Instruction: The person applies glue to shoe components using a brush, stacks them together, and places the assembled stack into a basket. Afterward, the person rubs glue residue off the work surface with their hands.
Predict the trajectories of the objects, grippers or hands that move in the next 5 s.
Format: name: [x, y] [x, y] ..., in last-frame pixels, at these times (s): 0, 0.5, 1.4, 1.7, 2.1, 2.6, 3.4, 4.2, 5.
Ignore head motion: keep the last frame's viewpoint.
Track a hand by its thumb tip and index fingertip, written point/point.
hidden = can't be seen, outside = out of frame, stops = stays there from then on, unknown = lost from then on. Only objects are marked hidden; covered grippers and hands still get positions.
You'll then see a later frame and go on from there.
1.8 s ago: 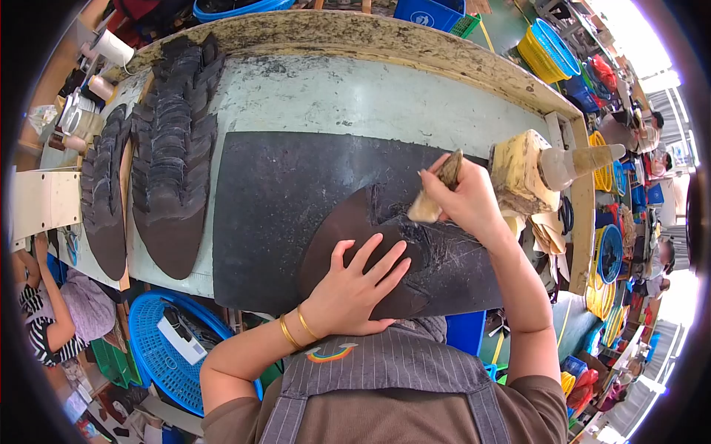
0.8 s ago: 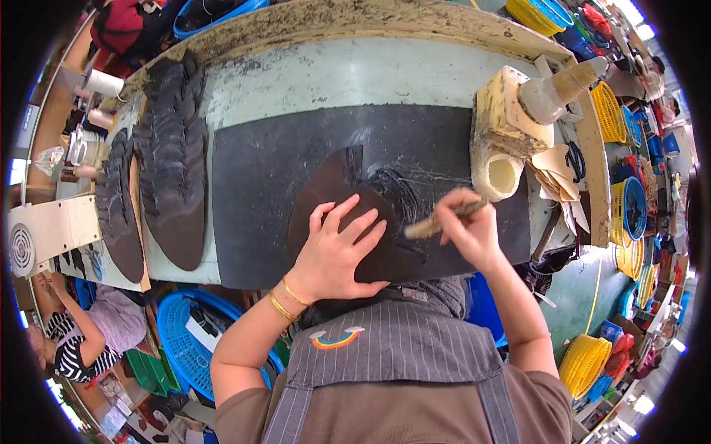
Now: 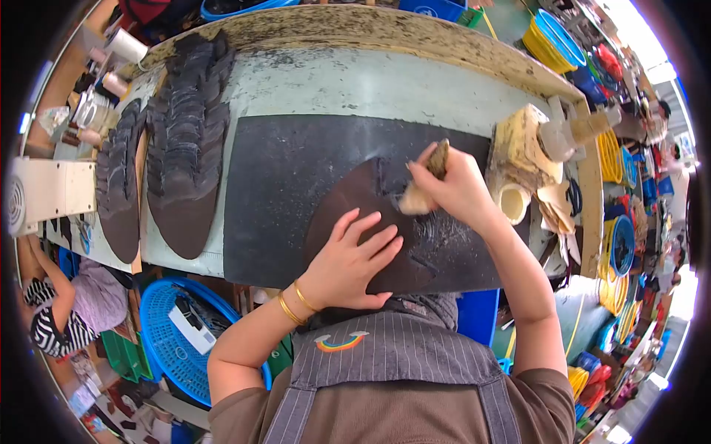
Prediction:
wooden glue brush: [425, 180] [407, 214] [462, 266] [379, 178] [443, 181] [456, 269] [550, 218] [429, 165] [473, 222]
brown shoe upper piece: [362, 220] [362, 220] [362, 220] [362, 220] [368, 218] [266, 109] [284, 85] stops
left hand: [386, 294]/[400, 245] [380, 297]/[381, 260] [382, 295]/[377, 262] [382, 297]/[376, 261] [365, 282]/[377, 252] [252, 144]/[249, 116] [390, 303]/[409, 238] [393, 291]/[416, 232] [388, 293]/[402, 246]
right hand: [413, 166]/[422, 172] [389, 213]/[407, 207] [451, 260]/[453, 259] [372, 184]/[376, 177] [436, 183]/[437, 176] [435, 261]/[444, 259] [549, 206]/[547, 206] [420, 159]/[431, 165] [463, 215]/[463, 219]

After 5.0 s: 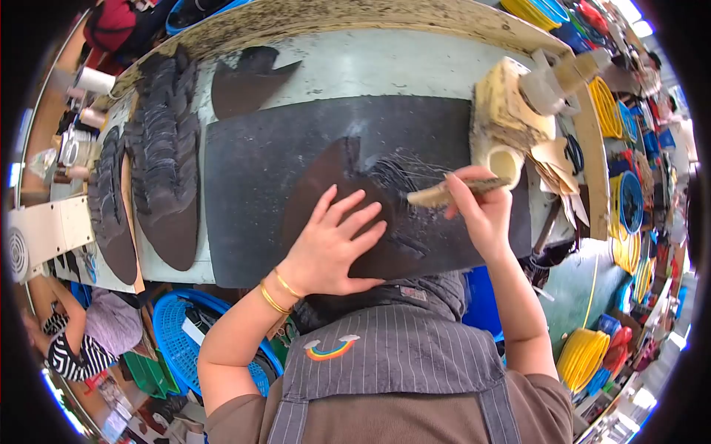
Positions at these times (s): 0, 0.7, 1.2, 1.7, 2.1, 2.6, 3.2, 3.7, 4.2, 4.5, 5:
wooden glue brush: [455, 192] [413, 168] [380, 163] [414, 252] [353, 148] [342, 166] [402, 177] [387, 273] [540, 189] [523, 163] [425, 141]
brown shoe upper piece: [341, 206] [341, 206] [341, 206] [341, 206] [341, 206] [341, 206] [341, 206] [305, 169] [247, 82] [240, 92] [240, 92]
left hand: [374, 280]/[382, 229] [365, 282]/[378, 236] [366, 281]/[361, 249] [368, 281]/[358, 253] [368, 282]/[354, 252] [366, 279]/[352, 250] [365, 277]/[354, 249] [276, 204]/[286, 189] [256, 99]/[246, 86] [368, 271]/[378, 200] [374, 274]/[389, 211]
right hand: [442, 186]/[444, 191] [391, 161]/[402, 167] [357, 176]/[379, 178] [399, 257]/[411, 253] [344, 156]/[346, 147] [338, 175]/[333, 168] [378, 181]/[388, 178] [380, 276]/[382, 262] [531, 184]/[537, 184] [519, 156]/[518, 158] [403, 128]/[412, 134]

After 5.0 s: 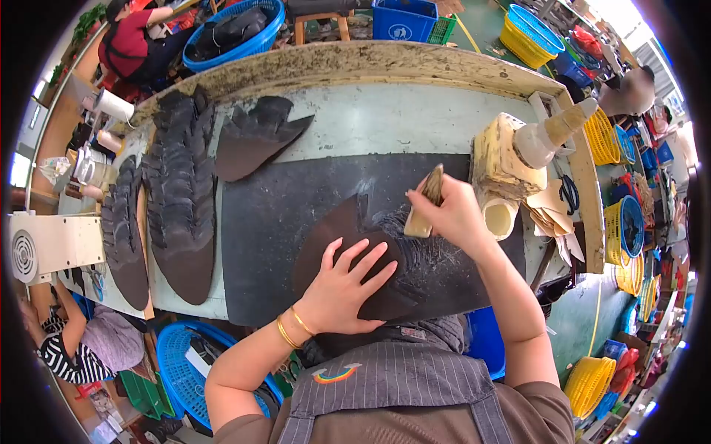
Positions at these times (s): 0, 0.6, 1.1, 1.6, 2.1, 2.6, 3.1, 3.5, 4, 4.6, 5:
wooden glue brush: [425, 202] [407, 206] [542, 223] [424, 209] [438, 254] [421, 258] [401, 262] [439, 287] [411, 291] [352, 183] [405, 332]
brown shoe upper piece: [350, 258] [350, 258] [350, 258] [350, 258] [350, 258] [350, 258] [350, 258] [350, 258] [350, 258] [350, 258] [366, 276]
left hand: [378, 320]/[392, 265] [380, 321]/[391, 275] [360, 304]/[384, 271] [378, 321]/[391, 280] [372, 323]/[386, 282] [372, 320]/[376, 294] [372, 319]/[368, 298] [373, 320]/[370, 299] [373, 319]/[369, 299] [367, 319]/[364, 298] [336, 280]/[349, 267]
right hand: [406, 192]/[414, 196] [395, 202]/[400, 200] [543, 210]/[541, 211] [412, 203]/[415, 205] [430, 243]/[432, 246] [354, 219]/[368, 214] [385, 261]/[398, 263] [424, 288]/[435, 287] [402, 292]/[410, 288] [350, 192]/[352, 185] [394, 332]/[395, 324]

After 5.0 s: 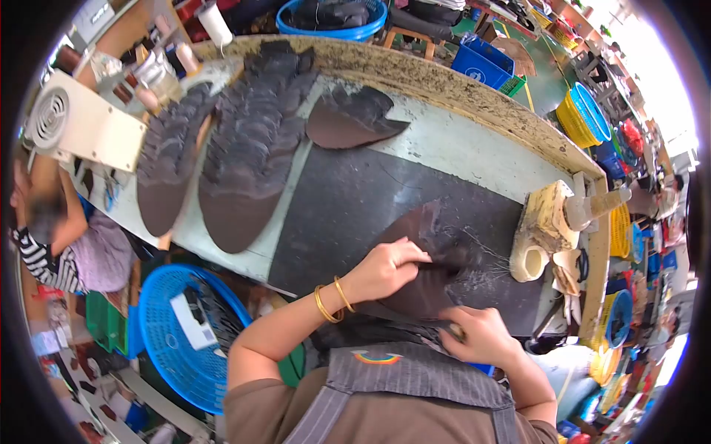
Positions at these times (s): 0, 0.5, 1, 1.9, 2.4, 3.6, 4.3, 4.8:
wooden glue brush: [455, 331] [543, 288] [560, 259] [481, 223] [488, 284] [469, 295] [448, 229] [448, 314]
brown shoe upper piece: [420, 277] [354, 117] [341, 130] stops
brown shoe upper piece: hidden [405, 261] [405, 261] [405, 261] [405, 261] [405, 261] [405, 261] [427, 240]
left hand: [411, 269]/[427, 261] [347, 142]/[351, 131] [425, 321]/[455, 272] [426, 315]/[453, 278] [425, 314]/[448, 283] [421, 316]/[424, 293] [421, 319]/[424, 294] [415, 247]/[423, 236]
right hand: [445, 329]/[449, 321] [538, 283]/[545, 284] [556, 251]/[553, 248] [475, 218]/[477, 219] [486, 274]/[487, 275] [455, 298]/[462, 294] [438, 231]/[444, 226] [445, 316]/[451, 311]

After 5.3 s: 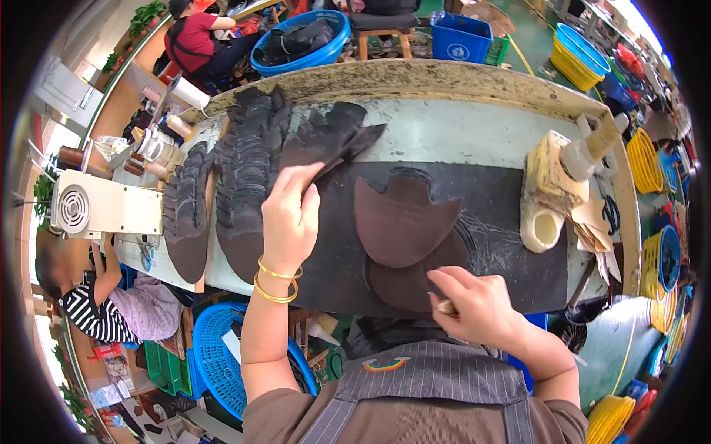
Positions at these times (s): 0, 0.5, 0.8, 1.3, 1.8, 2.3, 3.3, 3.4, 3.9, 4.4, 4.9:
wooden glue brush: [447, 306] [570, 245] [562, 228] [498, 208] [459, 194] [489, 250] [454, 252] [453, 254] [468, 211] [461, 195] [488, 293]
brown shoe upper piece: [331, 153] [328, 171] [328, 171] hidden hidden hidden hidden hidden hidden hidden hidden
brown shoe upper piece: [404, 222] [406, 217] [387, 200] [317, 177] [317, 177] [317, 177] [317, 177] [317, 177] [317, 177] [317, 177] hidden
brown shoe upper piece: [413, 280] [413, 280] [413, 280] [413, 280] [413, 280] [413, 280] [413, 280] [413, 280] [413, 280] [413, 280] [295, 182]
left hand: [313, 186]/[319, 169] [421, 254]/[417, 205] [382, 244]/[400, 203] [422, 314]/[438, 275] [426, 309]/[451, 260] [417, 308]/[444, 270] [413, 307]/[426, 281] [414, 309]/[426, 283] [415, 310]/[426, 282] [414, 296]/[426, 274] [295, 220]/[292, 194]
right hand: [435, 303]/[436, 279] [565, 242]/[570, 232] [557, 222]/[558, 222] [491, 199]/[488, 199] [451, 187]/[459, 192] [481, 244]/[484, 246] [441, 247]/[449, 243] [440, 259]/[449, 255] [457, 215]/[460, 211] [453, 198]/[457, 192] [466, 290]/[478, 290]

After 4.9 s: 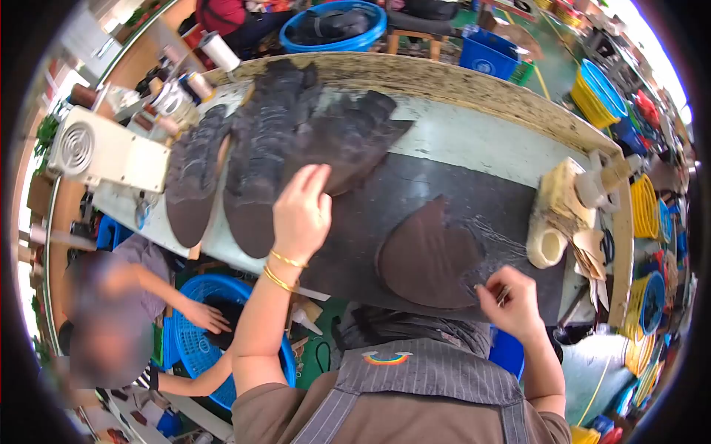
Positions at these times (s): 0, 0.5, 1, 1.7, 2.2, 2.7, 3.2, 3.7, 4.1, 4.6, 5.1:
wooden glue brush: [500, 295] [571, 241] [492, 205] [517, 254] [478, 219] [484, 229] [480, 281] [454, 222] [529, 283] [488, 305] [565, 246]
brown shoe upper piece: [331, 155] [326, 180] [326, 180] [326, 180] [326, 180] [326, 180] [326, 180] [326, 180] [326, 180] hidden hidden
brown shoe upper piece: [429, 258] [429, 258] [429, 258] [429, 258] [429, 258] [429, 258] [429, 258] [429, 258] [426, 257] [325, 181] [345, 190]
left hand: [323, 195]/[325, 167] [434, 311]/[466, 263] [441, 305]/[467, 261] [439, 305]/[461, 273] [430, 304]/[452, 275] [432, 305]/[441, 279] [431, 305]/[437, 281] [432, 304]/[436, 278] [425, 300]/[438, 276] [323, 226]/[326, 202] [432, 309]/[460, 258]
right hand: [479, 290]/[491, 292] [565, 231]/[564, 233] [486, 202]/[490, 207] [511, 246]/[512, 249] [467, 213]/[473, 216] [472, 229]/[478, 233] [472, 284]/[479, 281] [447, 225]/[450, 217] [505, 284]/[507, 275] [474, 303]/[484, 304] [561, 237]/[561, 239]

